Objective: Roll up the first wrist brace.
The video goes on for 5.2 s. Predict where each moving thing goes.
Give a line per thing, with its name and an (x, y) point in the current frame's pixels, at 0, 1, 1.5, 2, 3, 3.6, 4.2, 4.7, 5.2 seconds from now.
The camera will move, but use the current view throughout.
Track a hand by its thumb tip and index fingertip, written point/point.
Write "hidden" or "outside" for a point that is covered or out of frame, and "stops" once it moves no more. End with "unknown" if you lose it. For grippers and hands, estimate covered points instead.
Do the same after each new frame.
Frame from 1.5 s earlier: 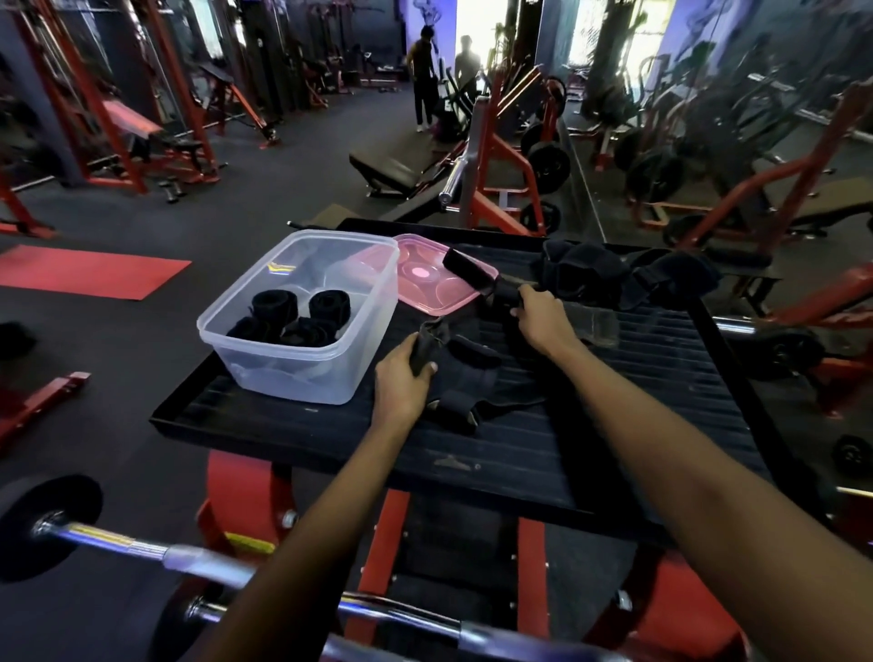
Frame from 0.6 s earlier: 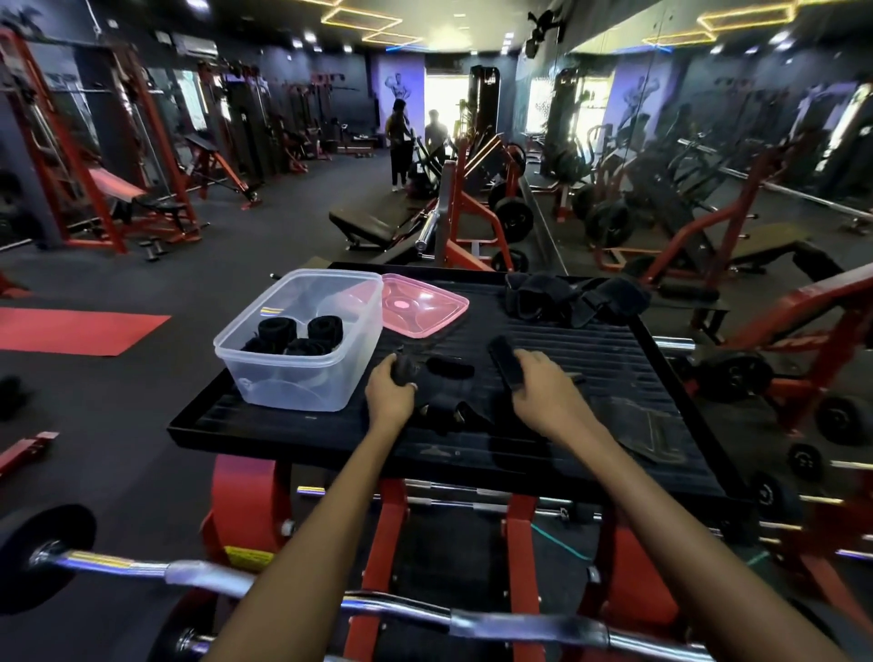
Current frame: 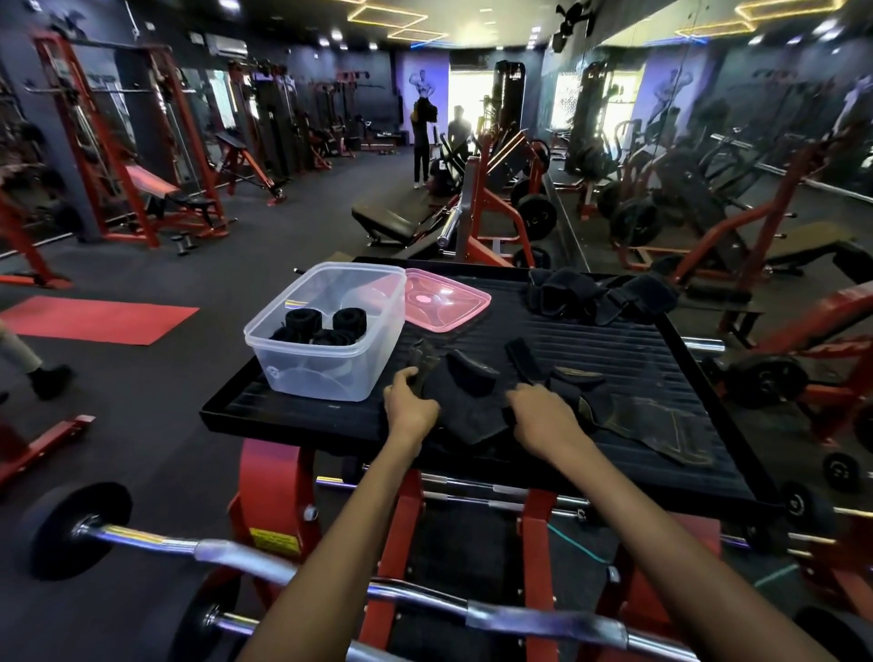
black wrist brace with olive trim: (468, 399) (468, 381) (469, 380) (473, 393) (451, 397) (452, 402) (451, 394) (472, 400) (469, 403)
left hand: (433, 408)/(417, 371) (431, 371)/(407, 367) (436, 384)/(406, 352) (436, 383)/(397, 333) (421, 379)/(430, 376) (438, 394)/(416, 361) (424, 392)/(407, 366) (465, 388)/(431, 349) (443, 370)/(438, 362)
right hand: (522, 408)/(504, 395) (482, 372)/(474, 341) (509, 351)/(491, 340) (449, 334)/(467, 325) (468, 369)/(458, 362) (482, 379)/(474, 375) (524, 350)/(520, 335) (499, 304)/(542, 253) (474, 341)/(475, 307)

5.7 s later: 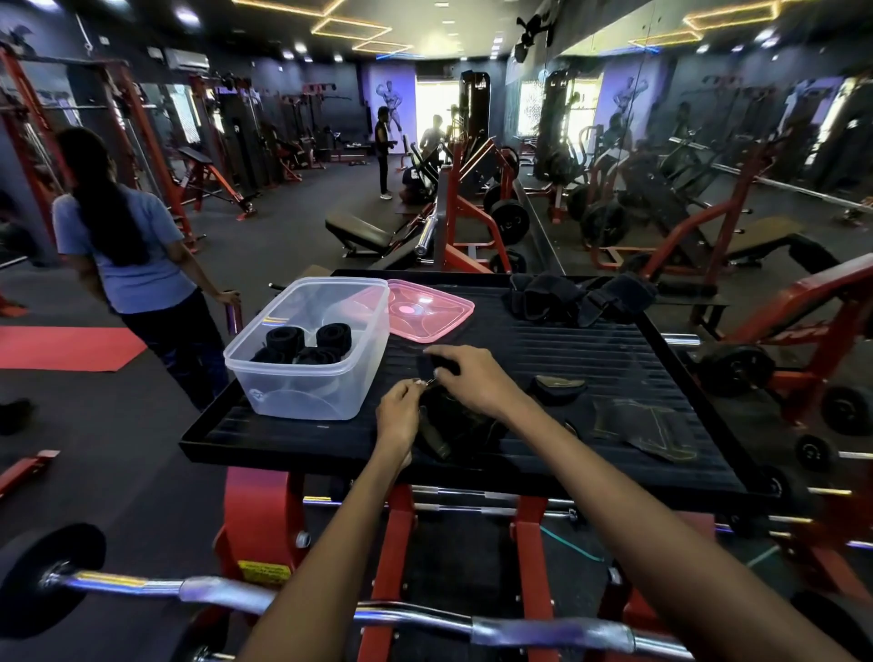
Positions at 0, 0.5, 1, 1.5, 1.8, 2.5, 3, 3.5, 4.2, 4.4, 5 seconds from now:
black wrist brace with olive trim: (456, 420) (455, 422) (454, 420) (456, 421) (463, 419) (465, 416) (460, 408) (457, 412) (441, 400) (449, 393) (444, 391)
left hand: (420, 385)/(434, 386) (427, 389)/(432, 394) (420, 378)/(428, 382) (420, 381)/(429, 375) (428, 383)/(435, 374) (445, 393)/(443, 378) (439, 385)/(431, 383) (448, 401)/(444, 380) (408, 406)/(408, 381) (417, 403)/(419, 380) (418, 402)/(422, 369)
right hand: (442, 371)/(424, 352) (441, 373)/(435, 373) (433, 376)/(431, 372) (428, 370)/(428, 371) (429, 357)/(441, 367) (469, 309)/(461, 303) (490, 316)/(492, 338) (486, 377)/(486, 378) (490, 390)/(484, 392) (489, 402)/(484, 400) (464, 393)/(459, 388)

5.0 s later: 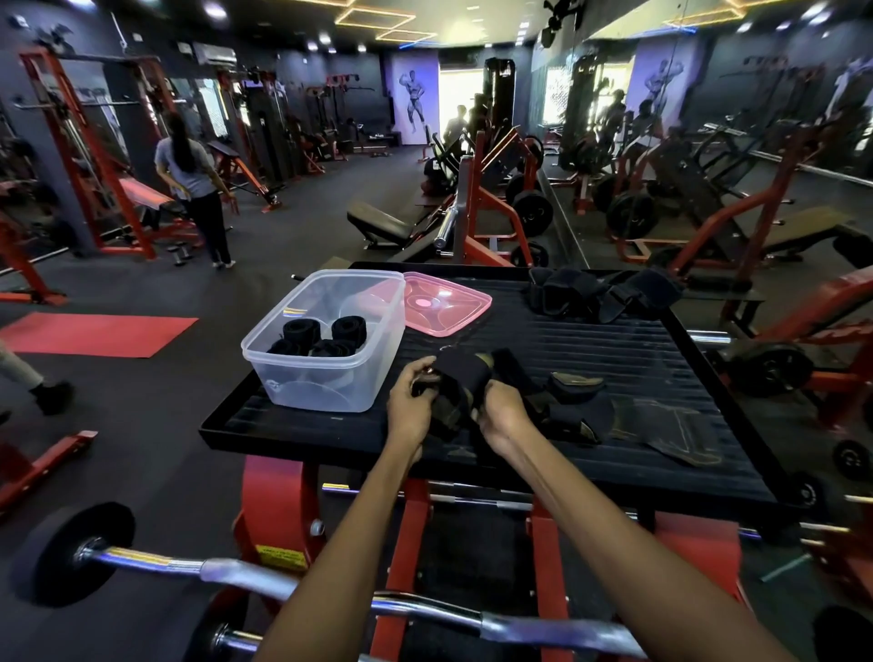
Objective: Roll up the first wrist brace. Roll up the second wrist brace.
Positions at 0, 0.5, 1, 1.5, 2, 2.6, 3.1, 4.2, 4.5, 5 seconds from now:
black wrist brace with olive trim: (457, 386) (458, 376) (406, 394) (416, 375) (397, 377) (387, 400) (392, 407) (386, 414) stops
black wrist brace with olive trim: (595, 411) (595, 411) (595, 411) (595, 411) (595, 411) (595, 411) (595, 411) (554, 401) (548, 400) (563, 402)
left hand: (431, 396)/(435, 364) (457, 377)/(451, 371) (407, 413)/(390, 379) (390, 400)/(378, 380) (372, 398)/(371, 389) (378, 413)/(355, 391) (388, 414)/(352, 391) (498, 390)/(455, 372) (462, 387)/(438, 371) (436, 364)/(483, 371)
right hand: (478, 389)/(472, 384) (449, 389)/(457, 377) (407, 430)/(415, 381) (403, 404)/(437, 383) (382, 409)/(421, 387) (380, 442)/(402, 410) (407, 428)/(414, 405) (545, 393)/(555, 391) (584, 413)/(627, 410) (620, 376)/(612, 380)

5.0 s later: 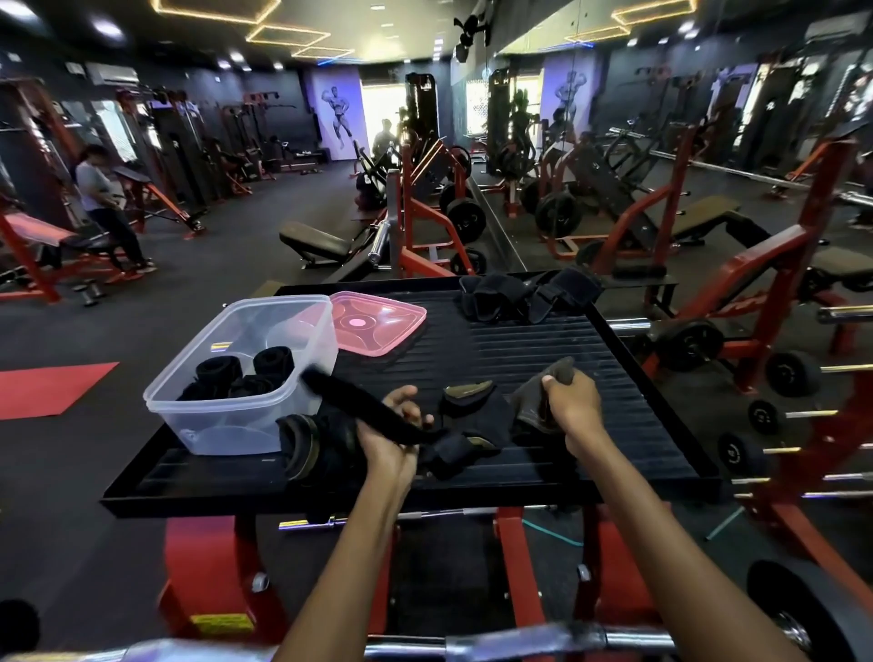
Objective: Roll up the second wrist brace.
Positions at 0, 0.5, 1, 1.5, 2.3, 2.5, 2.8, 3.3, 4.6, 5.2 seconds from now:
black wrist brace with olive trim: (471, 423) (475, 420) (459, 404) (443, 404) (432, 414) (425, 415) (414, 413) (420, 413) stops
left hand: (367, 387)/(416, 388) (430, 447)/(457, 432) (438, 412)/(433, 373) (428, 413)/(428, 380) (408, 420)/(389, 381) (397, 423)/(378, 382) (389, 425)/(369, 386) (386, 420)/(372, 385) (407, 398)/(391, 367) (413, 400)/(395, 366)
right hand: (549, 376)/(542, 380) (515, 373)/(508, 375) (477, 374)/(474, 373) (425, 388)/(425, 404) (461, 429)/(469, 418) (488, 419)/(466, 413) (520, 388)/(494, 387) (529, 364)/(518, 369) (441, 373)/(426, 375) (414, 364)/(416, 370)

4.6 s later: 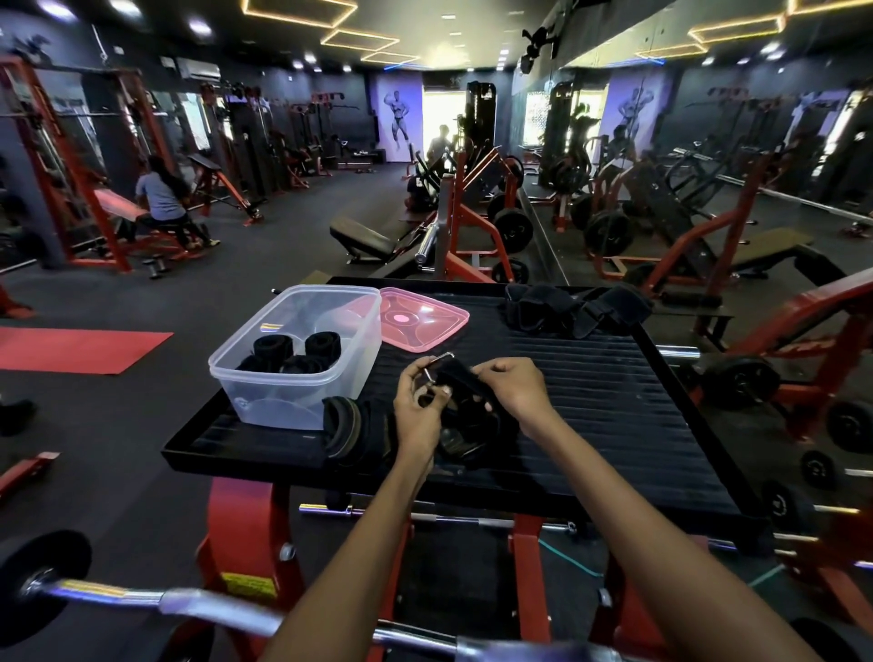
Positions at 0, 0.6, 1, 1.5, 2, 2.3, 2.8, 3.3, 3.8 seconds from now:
black wrist brace with olive trim: (467, 410) (466, 414) (466, 411) (459, 405) (464, 402) (467, 410) (467, 417) (460, 406) (461, 384)
left hand: (447, 395)/(435, 364) (452, 398)/(440, 362) (450, 401)/(445, 370) (440, 400)/(442, 377) (439, 401)/(440, 384) (442, 417)/(445, 386) (431, 418)/(445, 384) (432, 412)/(435, 387) (443, 421)/(456, 403)
right hand: (482, 375)/(468, 376) (457, 363)/(459, 370) (445, 349)/(453, 373) (487, 309)/(486, 308) (502, 380)/(507, 372) (504, 395)/(507, 391) (529, 400)/(536, 396) (486, 440)/(497, 439) (477, 407)/(491, 400)

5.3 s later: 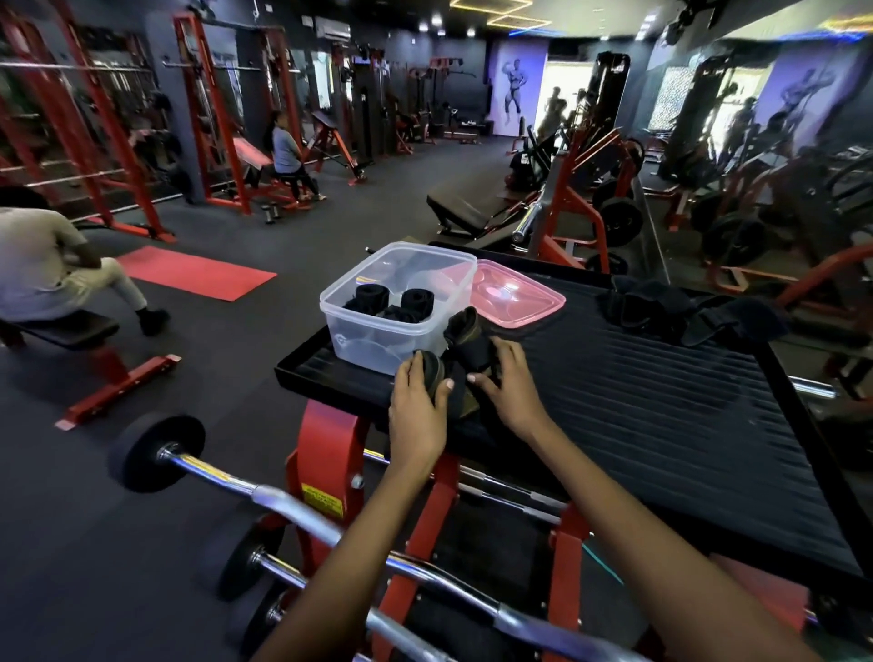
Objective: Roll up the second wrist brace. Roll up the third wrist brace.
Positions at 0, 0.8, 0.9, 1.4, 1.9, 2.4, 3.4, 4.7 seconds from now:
black wrist brace with olive trim: (471, 341) (498, 337) stops
black padded wrist brace: (644, 306) (644, 306) (644, 306) (642, 301) (637, 310) (633, 396) (642, 405) (644, 403)
black padded wrist brace: (737, 322) (737, 322) (737, 322) (737, 322) (737, 322) (737, 322) (727, 315) (766, 417)
left hand: (445, 378)/(416, 353) (570, 347)/(572, 343) (585, 352)/(583, 347) (588, 380)/(574, 356) (588, 376)/(574, 356) (589, 360)/(585, 357) (575, 376)/(570, 355) (517, 386)/(531, 361)
right hand: (470, 376)/(488, 341) (624, 341)/(634, 333) (648, 344)/(660, 338) (622, 309)/(639, 279) (661, 294)/(638, 288) (669, 412)/(633, 381) (663, 328)/(681, 316) (604, 377)/(606, 357)

